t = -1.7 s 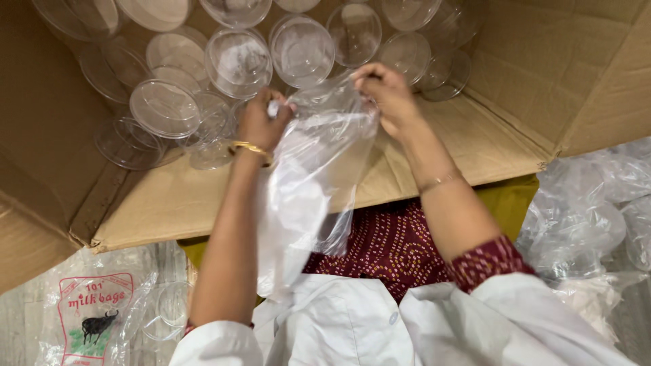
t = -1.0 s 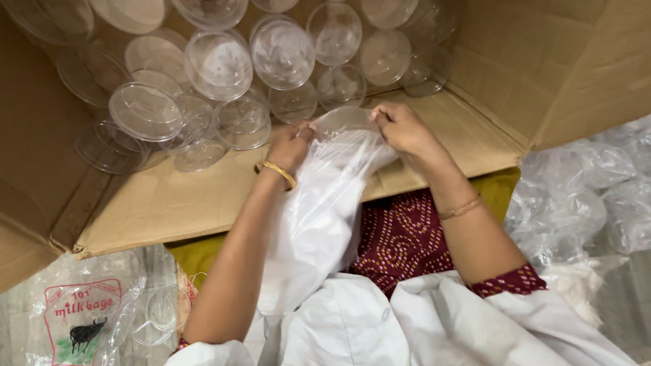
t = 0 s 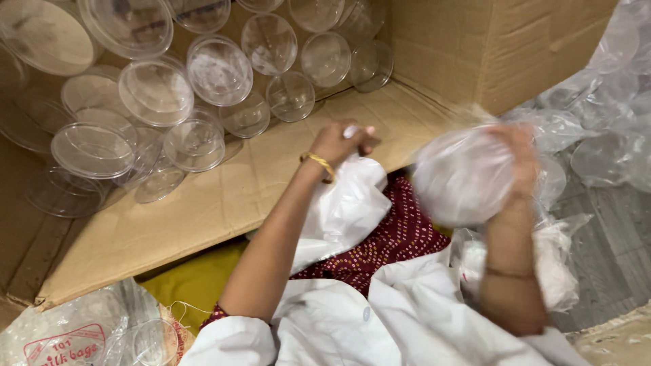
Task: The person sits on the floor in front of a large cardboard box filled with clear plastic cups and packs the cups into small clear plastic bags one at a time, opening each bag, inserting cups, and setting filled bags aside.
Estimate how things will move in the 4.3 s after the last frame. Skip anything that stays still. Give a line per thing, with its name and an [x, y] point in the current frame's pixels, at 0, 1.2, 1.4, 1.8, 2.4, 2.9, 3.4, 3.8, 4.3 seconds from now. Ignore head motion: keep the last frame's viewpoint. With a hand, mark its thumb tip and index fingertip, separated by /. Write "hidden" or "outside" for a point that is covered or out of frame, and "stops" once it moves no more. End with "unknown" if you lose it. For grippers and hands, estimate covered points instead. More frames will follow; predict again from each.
bundle of white plastic bags: [344, 208] [338, 213] [313, 207] [264, 204] [172, 233] [223, 226] [237, 239] [234, 243] [227, 246]
large cardboard box: [239, 112] [175, 96] [170, 82] [198, 107] [186, 119] [180, 131] stops
clear plastic cup: hidden hidden hidden hidden hidden [254, 139] [246, 155] [262, 163] [257, 157]
left hand: [367, 130]/[368, 140] [327, 116]/[347, 129] [299, 122]/[319, 133] [204, 157]/[223, 155] [111, 159]/[104, 150] [194, 149]/[187, 133] [250, 180]/[221, 133] [256, 193]/[221, 139] [265, 198]/[240, 135]
right hand: [526, 133]/[493, 130] [431, 114]/[489, 89] [411, 118]/[468, 105] [413, 106]/[469, 91] [413, 108]/[469, 92] [286, 142]/[276, 115] [258, 175]/[257, 159] [283, 156]/[279, 132] [257, 188]/[251, 123]

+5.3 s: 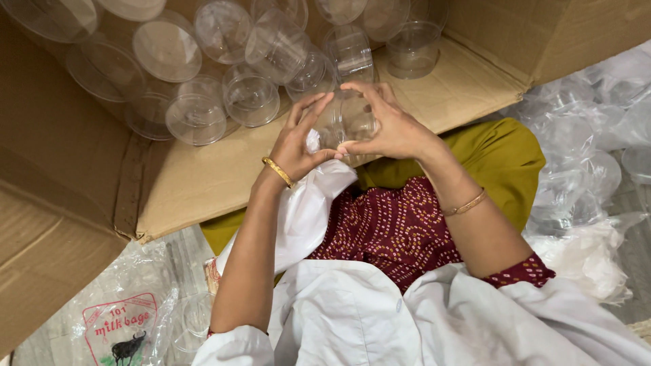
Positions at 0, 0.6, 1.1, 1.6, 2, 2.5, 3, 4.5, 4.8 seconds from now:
bundle of white plastic bags: [303, 211] [304, 206] [306, 198] [314, 197] [315, 202] [304, 204] [305, 187] [352, 197] [364, 190]
clear plastic cup: [344, 120] [333, 119] [313, 101] [313, 101] [313, 101] [313, 101] [323, 104] hidden hidden
clear plastic bag: hidden hidden hidden hidden [325, 161] [325, 160] [325, 131] hidden hidden
clear plastic bag: hidden hidden hidden hidden hidden hidden hidden [350, 166] [361, 151]
left hand: [342, 162]/[331, 93] [331, 151]/[307, 85] [266, 101]/[287, 109] [307, 127]/[308, 121] [310, 124]/[305, 127] [262, 111]/[277, 120] [299, 109]/[299, 105] [391, 99]/[386, 97] [387, 109]/[390, 113]
right hand: [345, 154]/[343, 86] [327, 135]/[334, 72] [309, 127]/[313, 101] [335, 132]/[335, 129] [338, 124]/[335, 117] [377, 112]/[375, 127] [356, 91]/[356, 86] [400, 123]/[401, 114] [412, 100]/[407, 98]

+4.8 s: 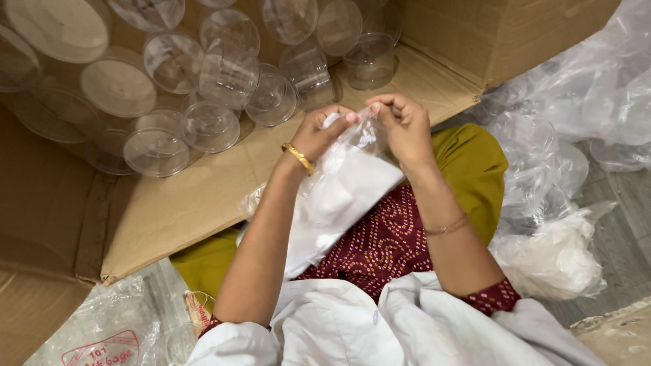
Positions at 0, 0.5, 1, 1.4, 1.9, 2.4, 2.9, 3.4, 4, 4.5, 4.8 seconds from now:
bundle of white plastic bags: [338, 201] [307, 185] [337, 192] [343, 206] [370, 196] [373, 176] [372, 178] [376, 176] [362, 178] [368, 174] [356, 167]
clear plastic cup: [306, 73] [306, 73] [347, 94] [390, 136] [462, 153] hidden hidden hidden hidden hidden hidden
clear plastic bag: [331, 163] [339, 144] [353, 143] [381, 162] [451, 139] hidden hidden hidden hidden hidden hidden
clear plastic bag: hidden hidden hidden hidden hidden hidden [384, 144] [361, 160] [368, 164] [386, 135] [391, 124]
left hand: [352, 119]/[355, 122] [277, 81]/[286, 87] [327, 89]/[318, 74] [359, 123]/[363, 121] [404, 91]/[404, 94] [361, 65]/[380, 82] [380, 98]/[376, 92] [381, 108]/[375, 93] [372, 103]/[372, 93] [366, 84]/[365, 100] [352, 74]/[344, 83]
right hand: [375, 109]/[370, 106] [396, 76]/[389, 92] [389, 112]/[376, 96] [419, 124]/[410, 126] [479, 107]/[464, 124] [394, 124]/[404, 90] [414, 102]/[413, 99] [423, 81]/[412, 80] [414, 114]/[410, 108] [429, 91]/[421, 90] [457, 57]/[447, 64]

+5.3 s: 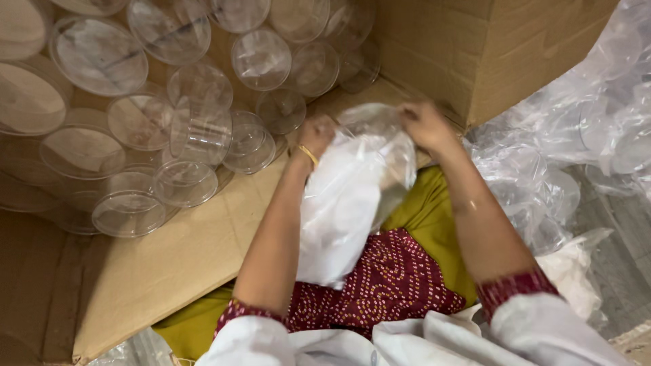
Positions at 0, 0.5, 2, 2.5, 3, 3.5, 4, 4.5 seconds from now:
bundle of white plastic bags: [338, 208] [349, 221] [304, 228] [262, 217] [324, 255] [331, 254] [352, 222] [351, 214]
clear plastic cup: [368, 127] [408, 157] hidden hidden hidden hidden hidden hidden
clear plastic bag: [376, 158] [409, 194] hidden hidden hidden hidden hidden hidden
clear plastic cup: [200, 135] [200, 135] [200, 135] [211, 117] [355, 175] [396, 180] [518, 127] hidden
clear plastic bag: hidden hidden [323, 199] [230, 145] [317, 197] [362, 174] [503, 121] hidden
left hand: [340, 122]/[342, 127] [368, 145]/[361, 143] [264, 151]/[266, 154] [181, 126]/[182, 123] [321, 159]/[319, 167] [353, 147]/[351, 149] [351, 123]/[358, 128] [346, 125]/[356, 127]
right hand: [398, 116]/[389, 112] [422, 155]/[426, 153] [391, 135]/[383, 150] [244, 107]/[218, 77] [391, 153]/[387, 160] [408, 151]/[383, 148] [547, 154]/[516, 127] [376, 167]/[386, 154]

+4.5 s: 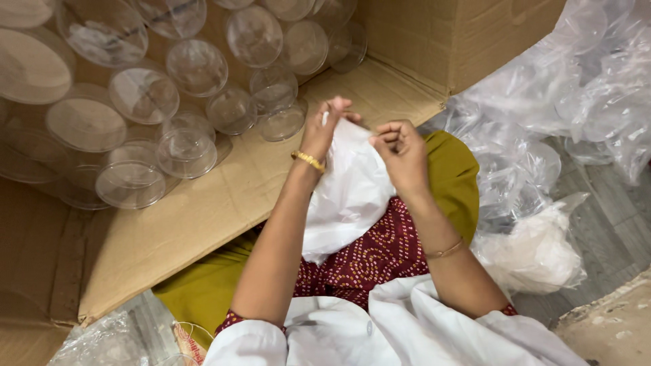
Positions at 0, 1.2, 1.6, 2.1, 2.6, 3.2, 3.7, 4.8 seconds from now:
bundle of white plastic bags: [346, 188] [289, 187] [305, 208] [332, 227] [348, 203] [341, 205] [297, 197] [333, 242]
clear plastic cup: [282, 120] [281, 107] [324, 128] [372, 179] hidden hidden hidden hidden
clear plastic bag: hidden [292, 149] [317, 161] [355, 180] [547, 87] hidden hidden hidden
clear plastic cup: [274, 87] [274, 87] [274, 87] [274, 87] [274, 87] [274, 87] [285, 93] [361, 168]
clear plastic bag: hidden hidden hidden hidden hidden [347, 175] [310, 119] [319, 136]
left hand: [339, 101]/[348, 105] [252, 117]/[243, 113] [299, 123]/[300, 125] [354, 115]/[348, 117] [332, 102]/[343, 119] [333, 129]/[338, 137] [259, 89]/[252, 101] [319, 165]/[317, 160]
right hand: [368, 142]/[377, 129] [307, 82]/[297, 79] [339, 113]/[338, 114] [392, 135]/[355, 136] [450, 114]/[477, 86] [373, 110]/[367, 118] [303, 79]/[303, 75] [384, 155]/[374, 158]

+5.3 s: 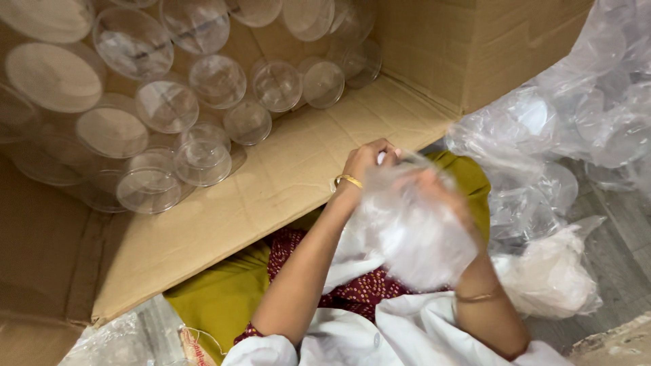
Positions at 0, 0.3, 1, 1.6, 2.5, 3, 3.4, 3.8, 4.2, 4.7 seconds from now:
bundle of white plastic bags: [356, 244] [361, 225] [357, 218] [319, 189] [373, 236] [381, 235] [382, 214] [380, 216] [361, 216] [307, 210]
clear plastic cup: [427, 239] [521, 119] [536, 109] hidden hidden hidden hidden hidden hidden hidden
clear plastic bag: [417, 224] [516, 114] [524, 101] [524, 101] [524, 101] hidden hidden hidden hidden hidden
clear plastic cup: [322, 83] [322, 83] [322, 83] [322, 83] [393, 174] [523, 164] [584, 72] [543, 103] stops
clear plastic bag: hidden hidden [371, 190] [346, 152] [391, 205] [507, 145] [573, 77] [535, 97] stops
clear plastic cup: [277, 86] [277, 86] [277, 86] [277, 86] [277, 86] [277, 86] [277, 86] [277, 86] [277, 86] [295, 103]
clear plastic bag: hidden hidden hidden hidden hidden hidden hidden [394, 187] [370, 197] [326, 146]
left hand: [393, 153]/[389, 157] [361, 135]/[370, 144] [369, 153]/[357, 155] [324, 95]/[309, 99] [352, 152]/[357, 161] [405, 149]/[396, 159] [376, 122]/[380, 132] [383, 159]/[384, 148] [340, 138]/[350, 143] [273, 108]/[266, 111]
right hand: [445, 184]/[414, 180] [562, 159]/[530, 135] [390, 148]/[391, 147] [386, 80]/[383, 77] [412, 173]/[415, 159] [488, 152]/[453, 134] [502, 129]/[496, 110] [409, 159]/[407, 156] [397, 143]/[392, 160] [308, 84]/[304, 74]

